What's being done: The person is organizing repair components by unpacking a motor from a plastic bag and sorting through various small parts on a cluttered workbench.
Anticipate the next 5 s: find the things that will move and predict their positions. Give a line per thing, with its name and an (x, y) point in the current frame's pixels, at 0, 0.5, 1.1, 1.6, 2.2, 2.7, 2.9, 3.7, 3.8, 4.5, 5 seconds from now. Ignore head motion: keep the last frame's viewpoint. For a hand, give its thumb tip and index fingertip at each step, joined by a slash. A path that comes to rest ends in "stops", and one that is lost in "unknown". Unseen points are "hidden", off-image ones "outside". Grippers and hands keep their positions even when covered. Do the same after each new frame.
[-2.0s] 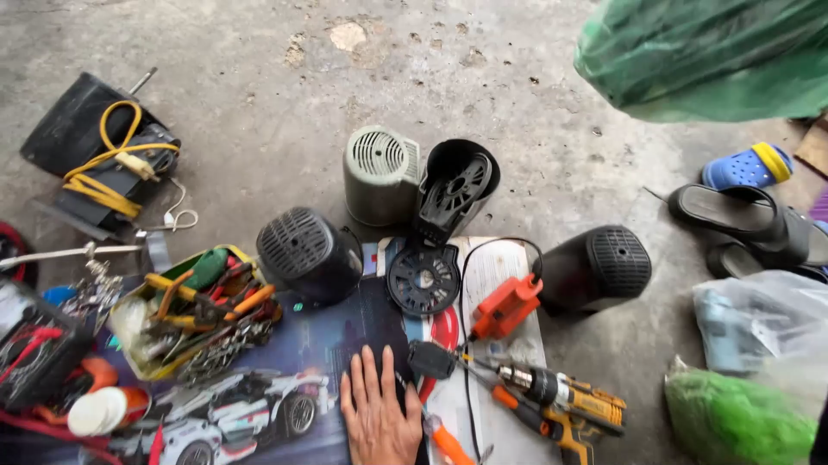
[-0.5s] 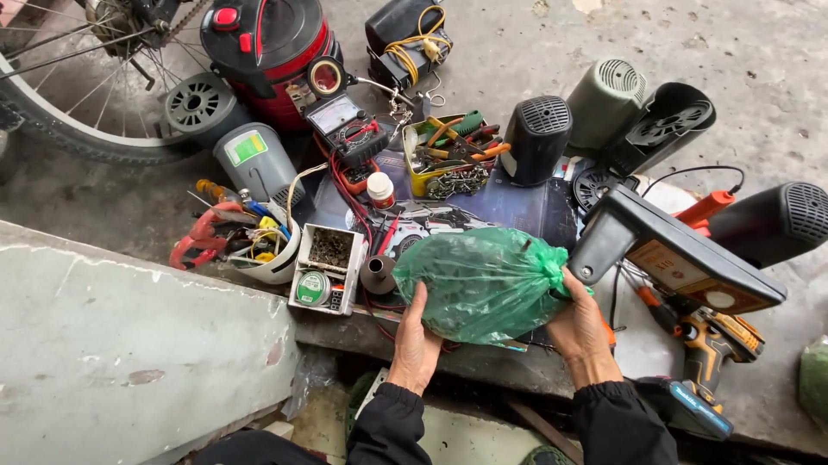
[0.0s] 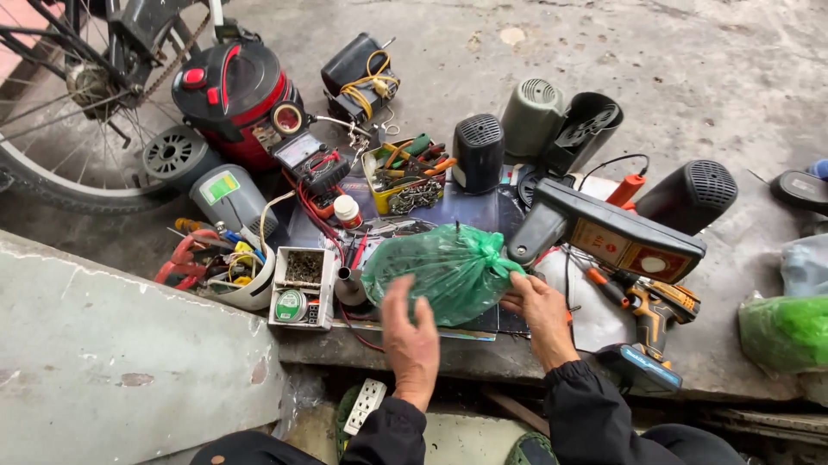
fan motor with gray control base: (556, 222) (568, 234) stops
left hand: (423, 302)/(416, 280) (484, 277)/(481, 253) (475, 275)/(475, 265) (479, 274)/(481, 269) (469, 274)/(482, 256) (461, 285)/(479, 250) (458, 279)/(471, 241) (472, 284)/(469, 270) (470, 293)/(473, 281) (478, 386)/(479, 339) (461, 318)/(448, 306)
right hand: (511, 271)/(509, 273) (514, 291)/(516, 283) (500, 273)/(503, 264) (507, 270)/(506, 255) (492, 279)/(495, 264) (503, 301)/(492, 288) (482, 328)/(473, 322) (489, 331)/(480, 305) (485, 339)/(478, 303) (449, 364)/(448, 371) (494, 317)/(490, 309)

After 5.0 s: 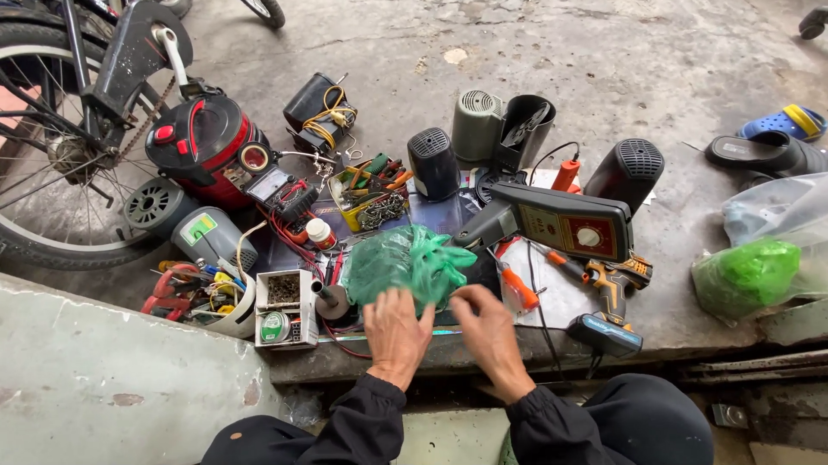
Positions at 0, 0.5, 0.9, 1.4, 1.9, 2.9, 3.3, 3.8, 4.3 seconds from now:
green plastic bag of parts: (404, 267) (393, 270) (389, 271) (390, 265) (417, 271) (429, 247) (435, 222) (435, 227) (418, 248)
fan motor with gray control base: (505, 220) (505, 220) (505, 220) (505, 220) (506, 216) (534, 220) (534, 220) (534, 220) (526, 250)
left hand: (429, 313)/(415, 304) (401, 300)/(412, 299) (423, 307)/(408, 299) (436, 303)/(429, 304) (399, 231)/(402, 240) (405, 242)/(409, 214) (411, 256)/(418, 236) (391, 277)/(387, 236) (376, 284)/(374, 240)
right hand: (452, 304)/(449, 299) (439, 290)/(440, 290) (427, 245)/(427, 208) (427, 245)/(430, 248) (450, 269)/(452, 245) (461, 234)/(465, 243) (480, 181)/(473, 197) (503, 149)/(482, 156) (465, 276)/(458, 251)

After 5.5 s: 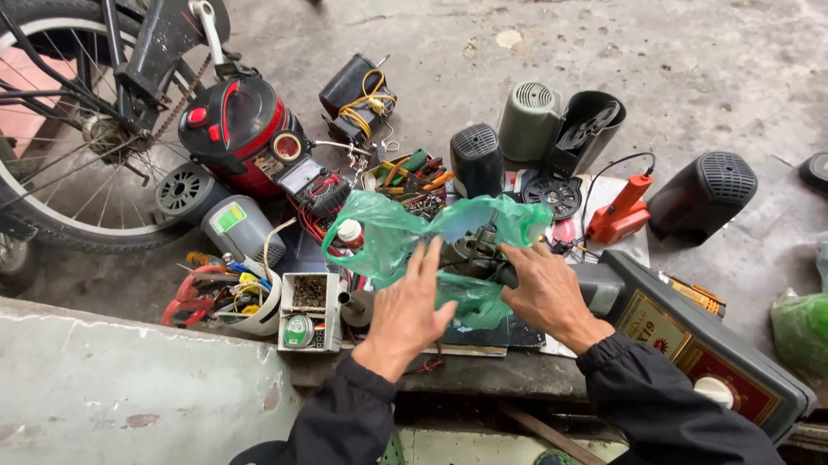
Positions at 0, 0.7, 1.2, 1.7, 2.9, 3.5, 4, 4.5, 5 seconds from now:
green plastic bag of parts: (440, 256) (465, 290) (450, 292) (469, 256) (468, 320) stops
fan motor with gray control base: (595, 289) (596, 296) (588, 299) (573, 316) (545, 357) (497, 375) (492, 388) (484, 395) (491, 387)
left hand: (451, 307)/(439, 249) (458, 393)/(470, 401) (411, 293)/(421, 300) (405, 250)/(407, 250) (424, 295)/(446, 305) (431, 322)/(398, 266) (429, 326)/(387, 262) (406, 309)/(385, 272) (399, 299)/(413, 295)
right hand: (511, 291)/(504, 248) (510, 278)/(501, 246) (534, 286)/(511, 245) (538, 333)/(497, 291) (501, 363)/(503, 275) (489, 343)/(477, 328) (494, 340)/(475, 342) (477, 349)/(467, 356) (468, 345)/(480, 319)

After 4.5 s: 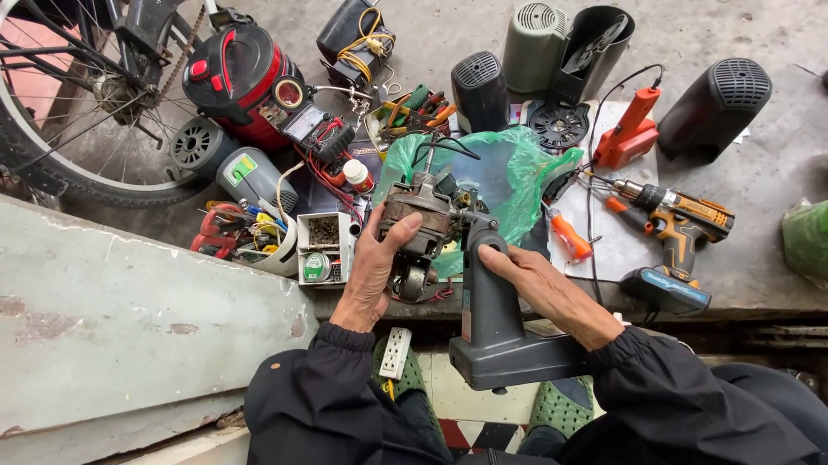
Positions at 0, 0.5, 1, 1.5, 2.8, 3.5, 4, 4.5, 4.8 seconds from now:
fan motor with gray control base: (489, 291) (492, 282) (494, 273) (497, 269) (539, 254) (568, 222) (581, 257) (596, 268) (594, 257)
left hand: (413, 221)/(393, 196) (406, 211)/(420, 212) (409, 222)/(398, 207) (415, 229)/(404, 191) (473, 247)/(479, 219) (474, 310)/(469, 259) (483, 356)/(483, 313) (549, 314)/(526, 295) (543, 160)/(516, 120)
right hand: (483, 254)/(475, 268) (474, 251)/(486, 234) (476, 249)/(484, 225) (488, 245)/(494, 222) (543, 210)/(496, 197) (570, 180)/(521, 181) (547, 225)/(540, 214) (551, 242)/(578, 220) (557, 240)/(588, 193)

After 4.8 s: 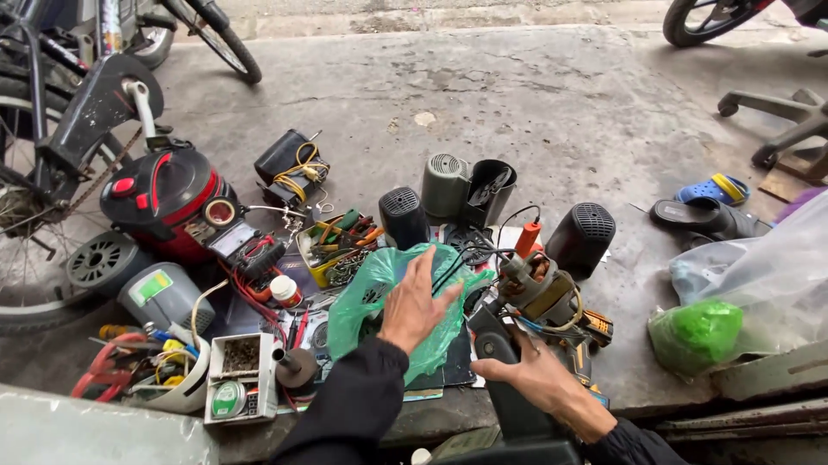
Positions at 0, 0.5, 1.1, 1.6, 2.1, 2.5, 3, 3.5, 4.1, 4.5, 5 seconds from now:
fan motor with gray control base: (507, 375) (519, 380) (559, 370) (535, 345) (508, 327) (522, 323) (532, 312) (533, 309) (542, 314) (536, 309) (546, 312)
black power cord: (459, 258) (261, 169) (266, 259) (243, 288) (230, 294) (233, 296) (228, 299) (230, 305) (186, 300) (211, 269) (248, 255)
left hand: (457, 285)/(432, 249) (305, 173)/(309, 181) (292, 245)/(289, 236) (280, 285)/(278, 271) (275, 289)/(274, 277) (275, 290)/(270, 284) (269, 295)/(264, 291) (273, 292)/(268, 290) (217, 284)/(224, 267) (217, 275)/(221, 249) (260, 259)/(264, 239)
right hand: (474, 362)/(496, 314) (473, 357)/(482, 322) (489, 329)/(525, 297) (489, 312)/(523, 269) (468, 302)/(492, 285) (501, 278)/(516, 286) (524, 269)/(528, 280) (525, 264)/(528, 272) (531, 273)/(544, 281) (518, 279)/(536, 276) (522, 277)/(535, 269)

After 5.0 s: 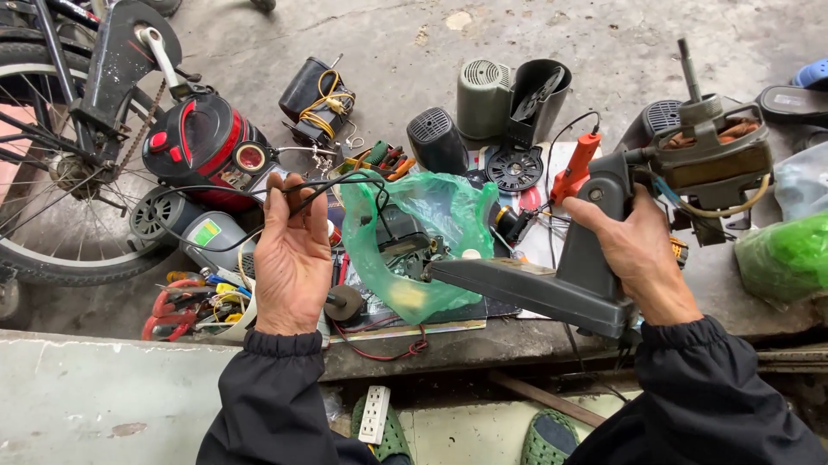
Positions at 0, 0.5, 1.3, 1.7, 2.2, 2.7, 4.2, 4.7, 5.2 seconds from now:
green plastic bag of parts: (417, 243) (417, 243) (417, 243) (417, 243) (417, 243) (417, 243) (417, 256) (422, 247) (422, 262)
fan motor with gray control base: (595, 239) (652, 248) (561, 285) (515, 291) (517, 307) stops
black power cord: (259, 196) (271, 198) (263, 236) (234, 254) (250, 249) (315, 211) (532, 182) stops
left hand: (274, 200)/(276, 178) (299, 197)/(299, 180) (275, 214)/(294, 208) (239, 227)/(272, 229) (274, 227)/(290, 228) (301, 194)/(329, 189) (392, 297)/(400, 301) (420, 283)/(429, 272) (395, 310)/(382, 302)
right hand: (570, 197)/(588, 187) (617, 210)/(656, 193) (525, 259)/(548, 258) (483, 272)/(502, 273) (479, 287)/(498, 276) (365, 277)/(391, 246) (481, 237)/(480, 232) (461, 225)/(454, 226) (478, 252)/(474, 250)

